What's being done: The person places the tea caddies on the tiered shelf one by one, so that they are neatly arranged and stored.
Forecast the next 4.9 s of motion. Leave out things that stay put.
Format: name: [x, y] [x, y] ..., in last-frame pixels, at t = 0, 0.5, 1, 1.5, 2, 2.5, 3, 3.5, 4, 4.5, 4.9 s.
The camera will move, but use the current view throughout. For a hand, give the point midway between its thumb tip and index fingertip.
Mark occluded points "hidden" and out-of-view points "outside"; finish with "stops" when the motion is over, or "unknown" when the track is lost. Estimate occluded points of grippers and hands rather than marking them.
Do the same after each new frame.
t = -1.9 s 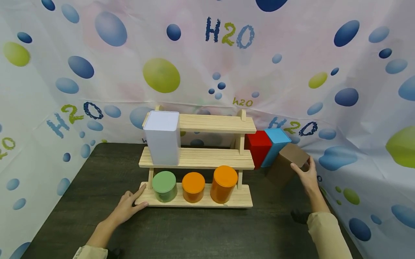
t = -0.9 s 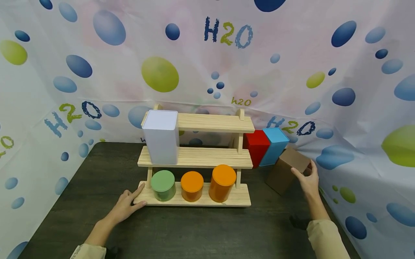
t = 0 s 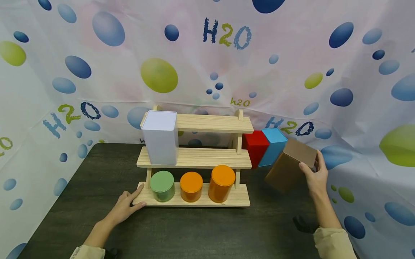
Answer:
brown rectangular tea tin: [290, 165] [286, 156] [276, 146] [254, 135] [234, 134] [217, 134] [203, 139] [201, 140] [199, 139] [196, 139] [195, 139]
right hand: [307, 155] [304, 145] [296, 136] [272, 125] [250, 122] [231, 121] [215, 125] [212, 125] [211, 125] [207, 124] [205, 123]

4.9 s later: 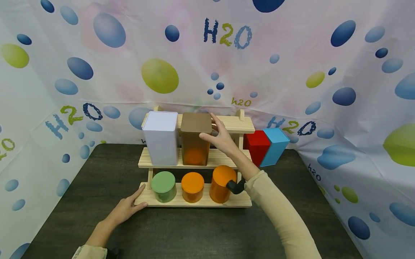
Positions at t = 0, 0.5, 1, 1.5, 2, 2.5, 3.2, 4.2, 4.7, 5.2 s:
right hand: [206, 123] [205, 123] [204, 123] [205, 123] [209, 125] [222, 129] [241, 138] [263, 144] stops

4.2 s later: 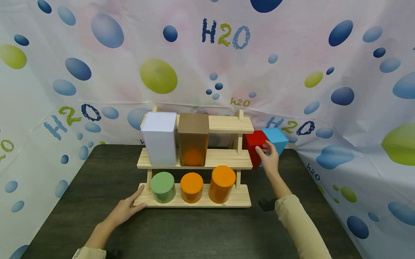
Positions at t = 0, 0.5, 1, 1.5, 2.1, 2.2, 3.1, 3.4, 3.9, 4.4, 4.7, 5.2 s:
red rectangular tea tin: [255, 147] [255, 147] [257, 147] [256, 147] [256, 147] [256, 147] [255, 153] [255, 153] [257, 154] [260, 157] [259, 157] [261, 159]
right hand: [261, 144] [262, 144] [260, 145] [260, 144] [260, 144] [260, 144] [266, 148] [266, 148] [269, 150] [272, 152] [272, 152] unknown

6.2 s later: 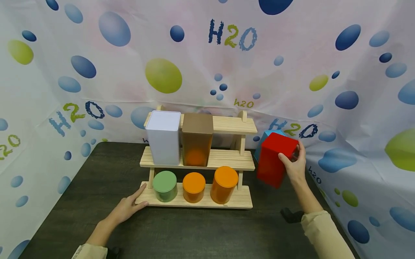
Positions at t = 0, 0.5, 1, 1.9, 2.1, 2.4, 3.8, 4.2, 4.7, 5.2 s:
red rectangular tea tin: [276, 159] [282, 152] [279, 141] [265, 118] [258, 114] [246, 110] [228, 104] [222, 102] [210, 101] [200, 98]
right hand: [291, 146] [300, 138] [297, 127] [281, 101] [275, 97] [262, 94] [240, 86] [233, 85] [221, 84] [210, 82]

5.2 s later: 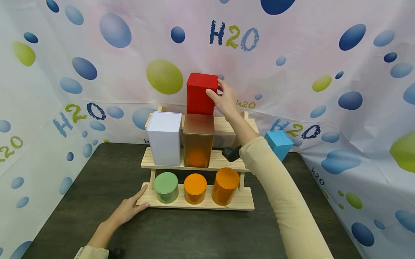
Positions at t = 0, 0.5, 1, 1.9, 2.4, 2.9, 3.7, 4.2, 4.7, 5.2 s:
red rectangular tea tin: [201, 100] [190, 100] [182, 99] [174, 98] [170, 97] stops
right hand: [211, 83] [199, 84] [192, 84] [183, 84] [180, 84] [178, 84] [206, 90] [235, 104] [255, 119] [277, 128]

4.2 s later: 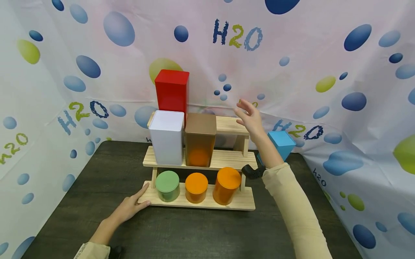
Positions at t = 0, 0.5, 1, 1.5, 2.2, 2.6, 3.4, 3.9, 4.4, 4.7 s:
light blue rectangular tea tin: [281, 145] [281, 145] [281, 145] [281, 145] [277, 150] [276, 150] [275, 157] [277, 158] [293, 144] [298, 133]
right hand: [237, 104] [258, 119] [280, 128] [294, 142] [288, 144] [288, 144] [288, 150] [291, 151] [309, 135] [311, 122]

